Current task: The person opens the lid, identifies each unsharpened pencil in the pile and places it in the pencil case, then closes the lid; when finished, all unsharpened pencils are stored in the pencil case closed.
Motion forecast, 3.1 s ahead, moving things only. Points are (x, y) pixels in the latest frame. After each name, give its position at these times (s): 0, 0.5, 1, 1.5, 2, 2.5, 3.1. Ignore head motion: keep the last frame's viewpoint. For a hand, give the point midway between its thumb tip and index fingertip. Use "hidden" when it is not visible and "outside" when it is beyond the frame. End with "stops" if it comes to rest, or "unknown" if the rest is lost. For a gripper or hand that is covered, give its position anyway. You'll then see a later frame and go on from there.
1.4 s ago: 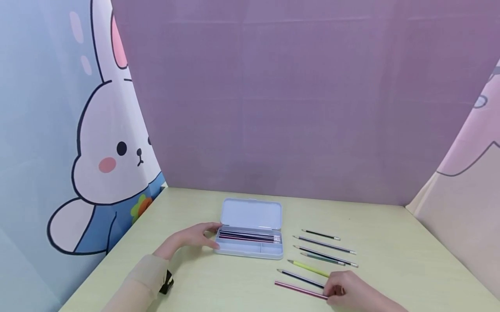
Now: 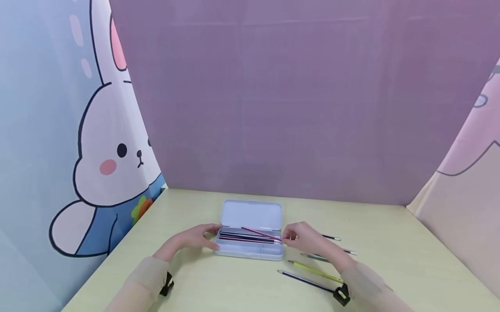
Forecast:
red striped unsharpened pencil: (266, 235) (249, 233) (246, 240) (248, 241) (248, 241) (248, 241) hidden
right hand: (281, 243) (262, 239) (255, 242) (259, 220) (272, 206) (275, 207) (273, 243)

